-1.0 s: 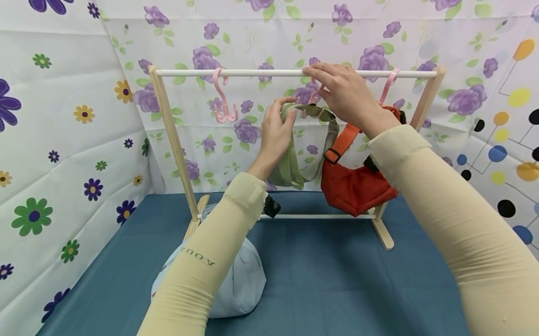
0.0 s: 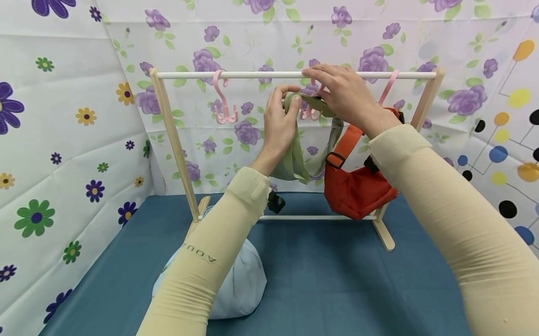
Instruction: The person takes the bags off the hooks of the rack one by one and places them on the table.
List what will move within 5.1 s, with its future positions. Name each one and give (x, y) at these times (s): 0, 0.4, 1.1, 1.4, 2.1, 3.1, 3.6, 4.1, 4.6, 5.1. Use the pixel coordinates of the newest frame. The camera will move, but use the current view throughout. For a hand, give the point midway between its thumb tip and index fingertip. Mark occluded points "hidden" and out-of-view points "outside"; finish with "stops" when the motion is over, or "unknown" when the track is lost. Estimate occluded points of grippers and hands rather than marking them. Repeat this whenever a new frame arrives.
olive green shoulder bag: (298, 152) (298, 153) (294, 161) (291, 166) (286, 174) (285, 186) (288, 191) (302, 206) (313, 212) (317, 219)
left hand: (295, 94) (291, 96) (273, 104) (266, 108) (257, 118) (252, 128) (250, 130) (255, 150) (259, 171) (259, 185)
right hand: (308, 84) (308, 85) (307, 85) (306, 85) (317, 91) (315, 154) (311, 167) (326, 161) (337, 157) (345, 164)

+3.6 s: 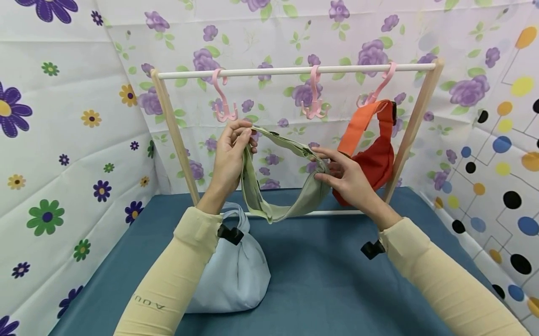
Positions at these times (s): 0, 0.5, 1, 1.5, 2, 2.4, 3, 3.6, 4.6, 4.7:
olive green shoulder bag: (288, 187) (302, 201) (313, 207) (317, 214) (314, 224) (311, 235) (310, 248) (314, 258) stops
left hand: (249, 128) (255, 147) (259, 167) (260, 181) (257, 191) (257, 198) (260, 207) (267, 214) (275, 214) (276, 214)
right hand: (311, 163) (325, 156) (336, 152) (345, 159) (346, 174) (345, 187) (342, 202) (346, 211) (345, 217) (344, 217)

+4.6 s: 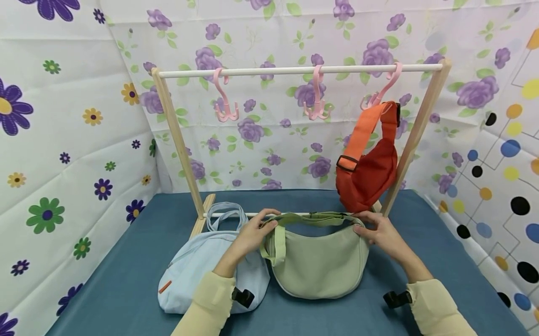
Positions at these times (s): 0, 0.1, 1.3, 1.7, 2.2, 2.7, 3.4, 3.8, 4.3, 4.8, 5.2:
left hand: (276, 215) (276, 216) (280, 228) (279, 229) (280, 228) (282, 223) (284, 216) (289, 204) (296, 191) (304, 181) (314, 175)
right hand: (347, 220) (346, 220) (336, 235) (335, 237) (335, 237) (338, 237) (350, 226) (357, 210) (367, 186) (377, 168) (386, 150)

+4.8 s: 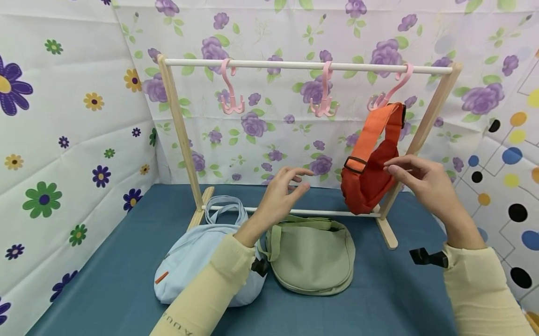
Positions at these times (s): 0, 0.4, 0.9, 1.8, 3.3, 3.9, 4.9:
left hand: (308, 178) (319, 173) (329, 167) (344, 158) (356, 149) (353, 145) (363, 132)
right hand: (382, 169) (392, 151) (402, 127) (408, 86) (389, 77) stops

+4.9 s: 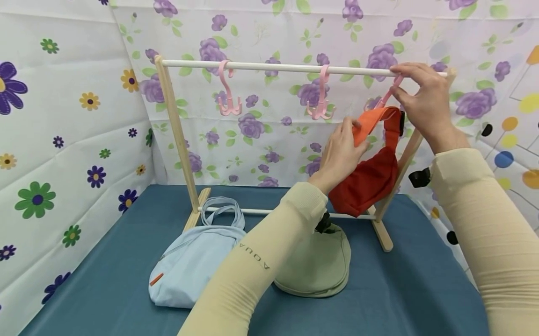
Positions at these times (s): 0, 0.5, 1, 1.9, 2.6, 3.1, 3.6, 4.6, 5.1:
orange-red waist bag: (366, 177) (368, 177) (369, 176) (368, 174) (380, 198) (371, 195) (362, 198) (348, 192) (343, 192)
left hand: (359, 135) (364, 132) (361, 126) (379, 108) (388, 114) (385, 118) (373, 120) (353, 108) (348, 106)
right hand: (385, 79) (384, 79) (386, 79) (386, 79) (386, 79) (385, 80) (389, 85) (392, 126) (365, 160)

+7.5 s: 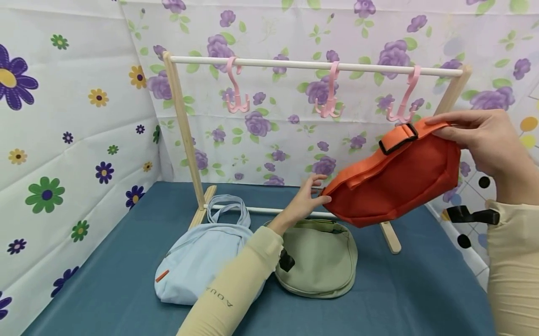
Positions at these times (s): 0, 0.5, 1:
orange-red waist bag: (395, 178) (412, 184) (416, 205)
left hand: (325, 186) (333, 193) (341, 202)
right hand: (422, 126) (447, 130) (461, 161)

